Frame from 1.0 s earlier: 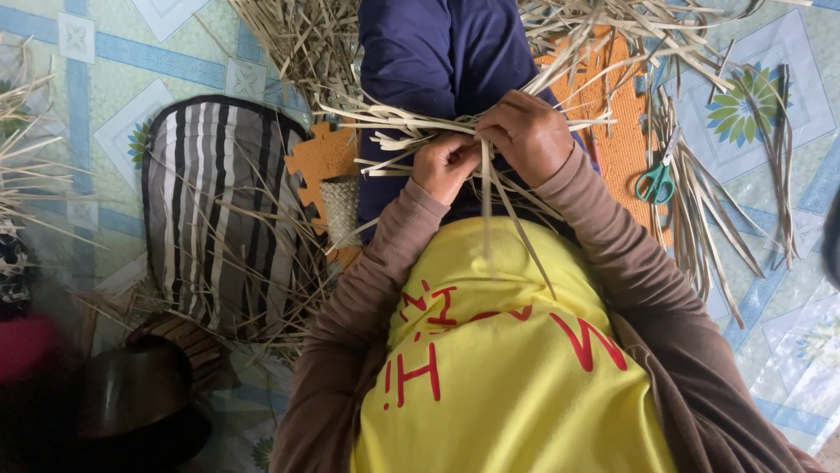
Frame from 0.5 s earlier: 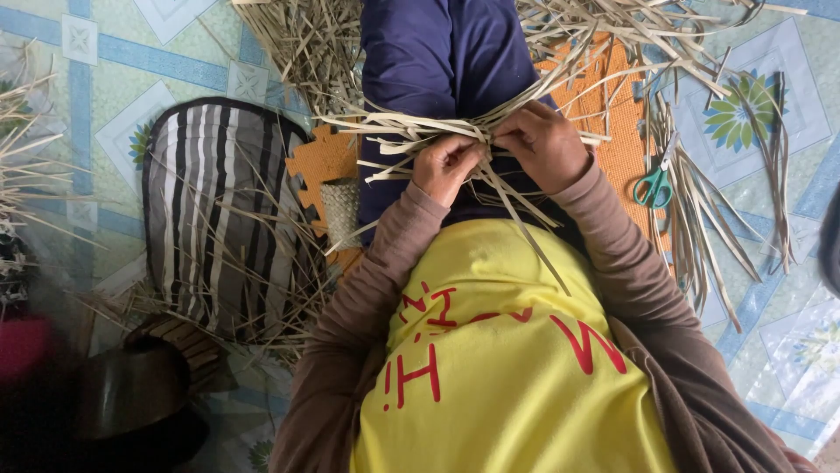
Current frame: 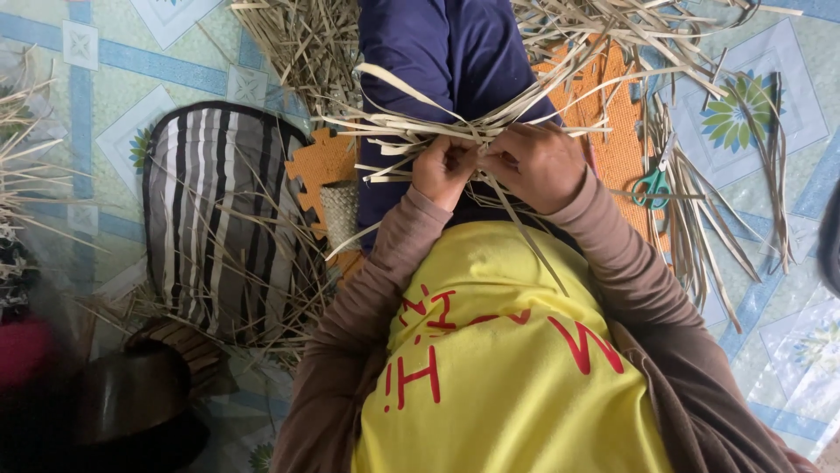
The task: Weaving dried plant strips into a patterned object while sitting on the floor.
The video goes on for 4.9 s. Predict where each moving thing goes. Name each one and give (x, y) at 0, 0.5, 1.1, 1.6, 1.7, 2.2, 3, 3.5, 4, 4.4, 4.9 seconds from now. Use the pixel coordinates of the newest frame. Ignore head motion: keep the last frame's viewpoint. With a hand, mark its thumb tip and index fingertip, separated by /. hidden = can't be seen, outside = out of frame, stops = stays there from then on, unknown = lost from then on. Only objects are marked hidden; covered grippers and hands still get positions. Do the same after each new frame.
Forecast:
partly woven piece of dried plant strips: (479, 135) (478, 134) (479, 138) (477, 138) (476, 139) (473, 137) (482, 124) (476, 120) (471, 124) (478, 121) (474, 113)
left hand: (480, 147)/(474, 146) (473, 150)/(473, 148) (471, 147)/(469, 148) (475, 153)/(474, 152) (471, 155)/(468, 150) (480, 153)/(478, 152) (340, 106)/(333, 81) (464, 131)/(458, 96) (471, 161)/(447, 154) (464, 143)/(458, 141) (453, 125)/(451, 130)
right hand: (490, 157)/(495, 161) (497, 113)/(504, 109) (488, 153)/(487, 145) (502, 152)/(495, 144) (507, 148)/(500, 137) (485, 204)/(482, 97) (501, 135)/(502, 107) (498, 136)/(498, 116) (484, 150)/(495, 124) (471, 157)/(508, 165) (474, 144)/(502, 162)

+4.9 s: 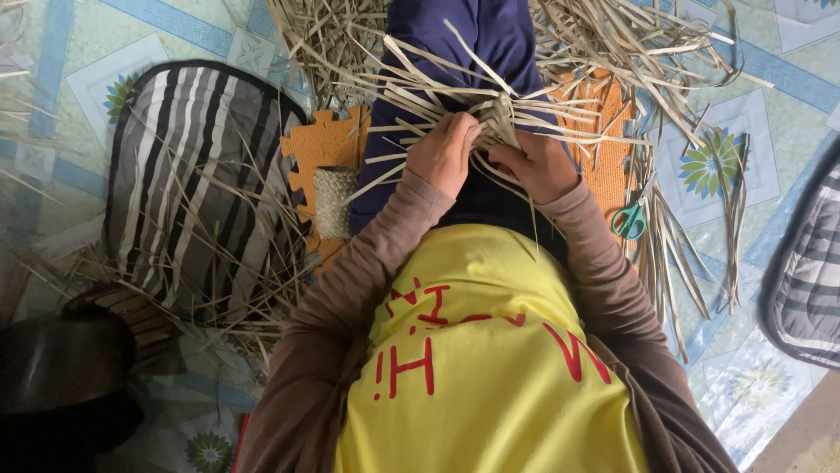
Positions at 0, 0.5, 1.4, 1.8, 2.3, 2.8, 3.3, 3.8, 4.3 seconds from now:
partly woven piece of dried plant strips: (496, 118) (492, 117) (499, 121) (501, 118) (498, 118) (491, 122) (487, 137) (481, 141) (469, 141)
left hand: (477, 126)/(472, 131) (473, 104)/(458, 118) (483, 122)/(461, 129) (490, 134)/(475, 137) (488, 133)/(472, 134) (491, 160)/(500, 171) (485, 140)/(481, 139) (479, 156)/(477, 152) (454, 147)/(456, 141)
right hand: (490, 149)/(512, 171) (506, 124)/(514, 151) (499, 159)/(529, 153) (480, 138)/(509, 158) (497, 136)/(503, 144) (489, 163)/(514, 165) (479, 179)/(495, 170) (476, 186)/(495, 183) (485, 185)/(495, 185)

